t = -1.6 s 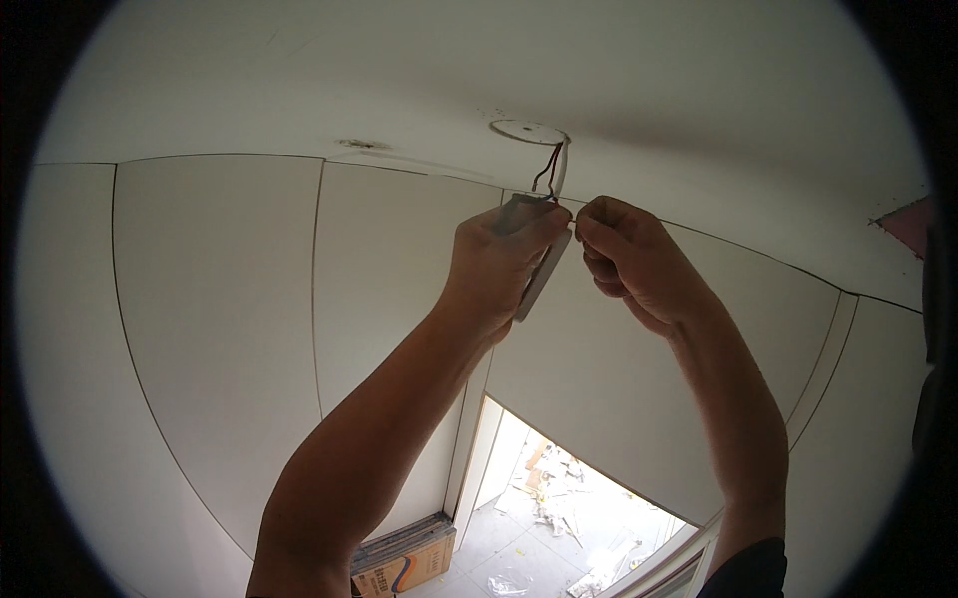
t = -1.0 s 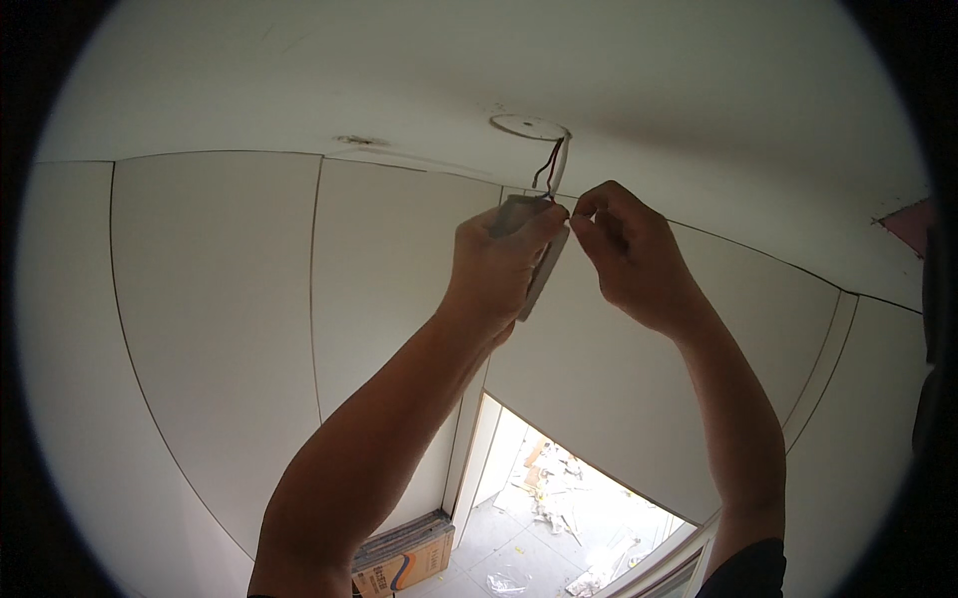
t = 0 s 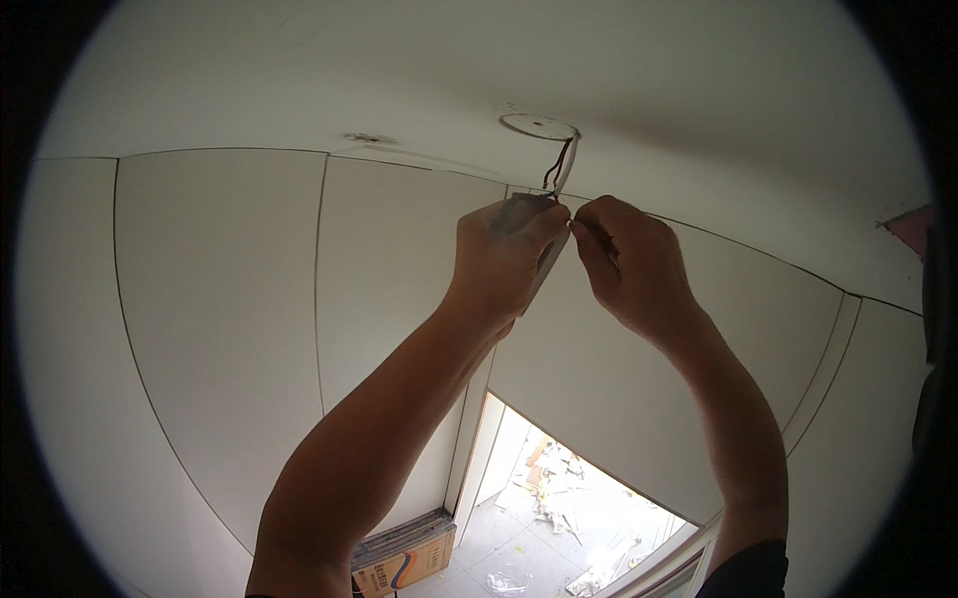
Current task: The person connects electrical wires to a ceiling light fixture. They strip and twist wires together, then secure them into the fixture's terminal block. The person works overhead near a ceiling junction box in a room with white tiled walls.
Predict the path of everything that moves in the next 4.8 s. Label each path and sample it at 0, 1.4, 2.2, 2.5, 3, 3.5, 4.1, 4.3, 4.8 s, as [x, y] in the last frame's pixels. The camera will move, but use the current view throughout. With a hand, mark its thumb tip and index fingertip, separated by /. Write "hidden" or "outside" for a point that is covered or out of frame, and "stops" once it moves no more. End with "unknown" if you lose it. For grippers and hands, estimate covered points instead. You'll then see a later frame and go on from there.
white rectangular plastic fixture frame: [545, 269] [545, 269] [570, 267] [564, 267] [536, 268] stops
piece of black electrical tape: hidden [610, 304] [629, 309] [618, 303] [604, 297] hidden hidden hidden hidden
left hand: [568, 214]/[562, 215] [569, 216]/[564, 222] [585, 220]/[584, 234] [581, 221]/[577, 230] [561, 214]/[555, 217] stops
right hand: [576, 230]/[587, 230] [584, 224]/[583, 241] [600, 238]/[590, 249] [589, 225]/[588, 253] [618, 246]/[613, 229] [573, 240]/[578, 223] [576, 240]/[574, 232] [583, 244]/[582, 223] [584, 224]/[585, 214]

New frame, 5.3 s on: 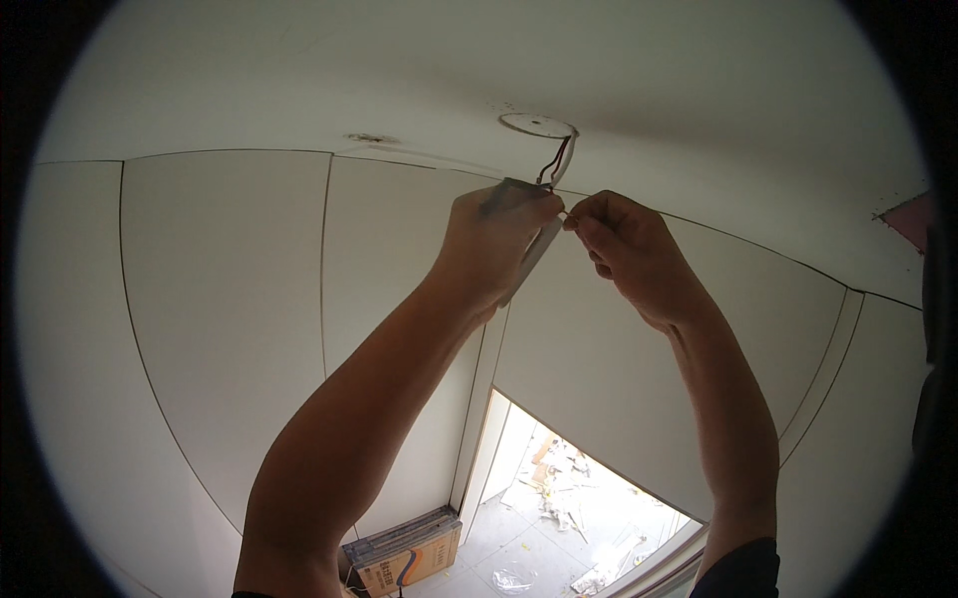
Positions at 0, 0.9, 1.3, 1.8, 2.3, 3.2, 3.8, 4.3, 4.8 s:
left hand: [554, 201]/[552, 208] [541, 198]/[537, 203] [537, 218]/[536, 205] [547, 207]/[540, 210] [553, 193]/[545, 209] [552, 200]/[542, 212] [550, 194]/[542, 210] [550, 200]/[543, 206] [558, 200]/[549, 208]
right hand: [577, 223]/[566, 231] [576, 231]/[583, 192] [576, 228]/[574, 218] [568, 210]/[559, 231] [574, 219]/[569, 208] [563, 210]/[563, 232] [572, 217]/[574, 208] [563, 208]/[562, 237] [570, 229]/[576, 213]

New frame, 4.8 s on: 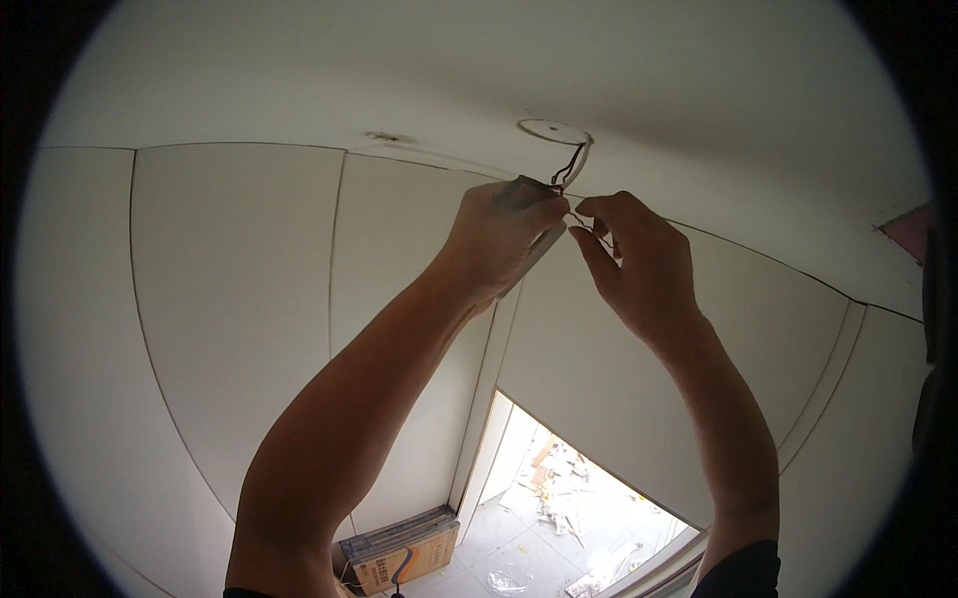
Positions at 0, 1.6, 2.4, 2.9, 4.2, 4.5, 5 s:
white rectangular plastic fixture frame: [536, 256] [567, 257] [564, 246] [567, 241] [565, 244] [570, 245] [577, 244]
left hand: [570, 203]/[561, 210] [556, 206]/[563, 197] [555, 208]/[553, 197] [556, 201]/[557, 191] [553, 204]/[554, 192] [555, 203]/[555, 193] [567, 207]/[569, 199]
right hand: [580, 230]/[586, 216] [576, 210]/[574, 193] [570, 186]/[559, 180] [589, 181]/[582, 171] [569, 167]/[567, 155] [599, 181]/[596, 167] [587, 206]/[584, 192]

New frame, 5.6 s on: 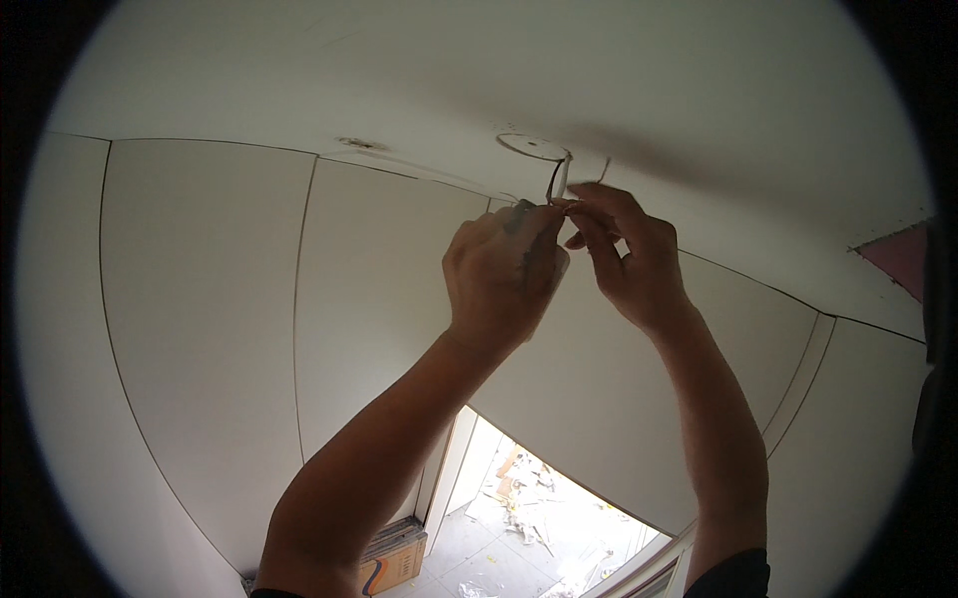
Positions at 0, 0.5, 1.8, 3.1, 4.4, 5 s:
white rectangular plastic fixture frame: [561, 265] [557, 282] [559, 283] [571, 287] [558, 303] [551, 304]
left hand: [551, 228]/[553, 219] [554, 225]/[563, 209] [553, 211]/[556, 198] [560, 202]/[555, 197] [556, 215]/[550, 211] [544, 229]/[543, 222]
right hand: [577, 218]/[571, 183] [578, 212]/[577, 196] [575, 195]/[573, 190] [581, 191]/[579, 182] [574, 211]/[576, 201] [566, 229]/[567, 218]

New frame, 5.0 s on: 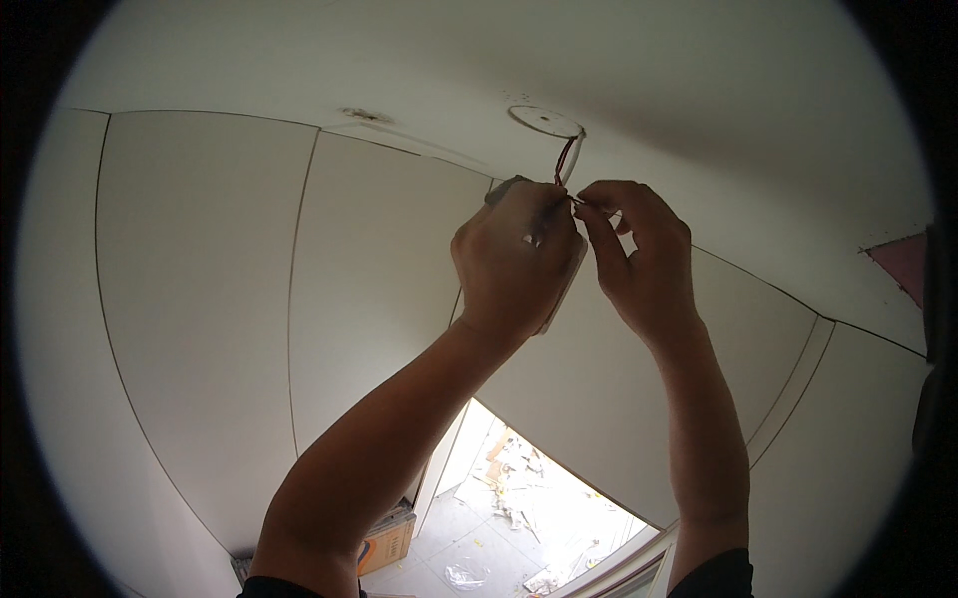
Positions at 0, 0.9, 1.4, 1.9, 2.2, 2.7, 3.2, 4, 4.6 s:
white rectangular plastic fixture frame: [564, 287] [559, 283] [562, 273] [563, 281] [540, 288] stops
bunch of electrical wires: [566, 167] [563, 165] [562, 156] [561, 159] [559, 174] [565, 153] stops
left hand: [560, 208]/[559, 201] [558, 208]/[553, 195] [557, 197]/[553, 187] [567, 215]/[560, 186] [534, 243]/[532, 186] [576, 207]/[569, 208] stops
right hand: [584, 210]/[585, 198] [584, 201]/[580, 192] [581, 187]/[574, 175] [589, 195]/[583, 186] [584, 202]/[583, 196] [590, 213]/[591, 209] [594, 210]/[592, 208] [594, 207]/[592, 214] [590, 210]/[583, 229]

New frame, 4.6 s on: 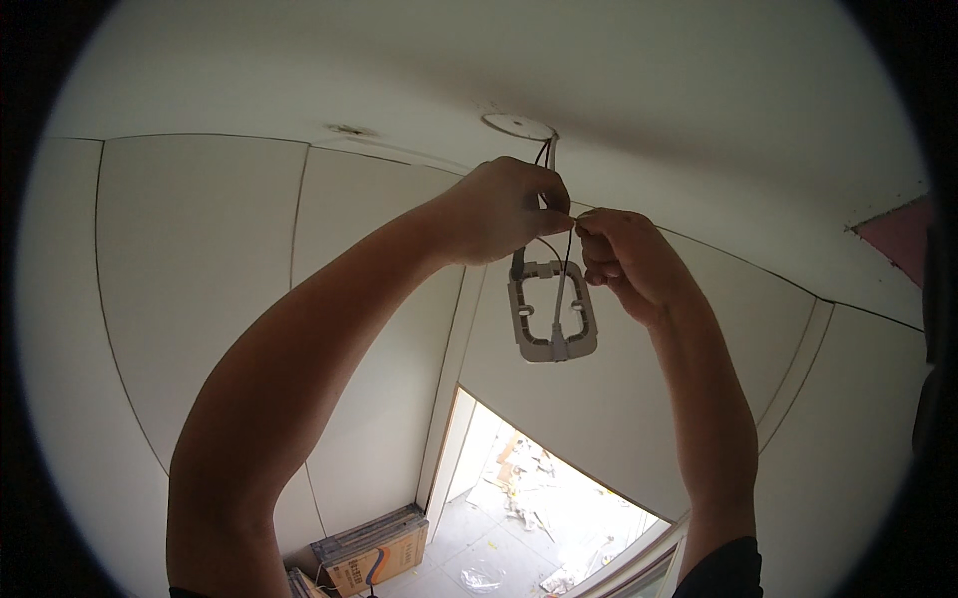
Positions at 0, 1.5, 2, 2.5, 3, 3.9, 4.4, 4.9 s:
left hand: [569, 223]/[553, 222] [551, 227]/[541, 222] [551, 222]/[540, 220] [551, 223]/[538, 221] [552, 224]/[539, 222] [553, 225]/[537, 224] [553, 228]/[541, 224] [549, 221]/[537, 217]
right hand: [580, 219]/[574, 239] [561, 221]/[566, 241] [585, 237]/[594, 201] [559, 235]/[564, 232] [585, 227]/[580, 206] [597, 227]/[600, 210] [567, 227]/[566, 241] [580, 234]/[571, 213]

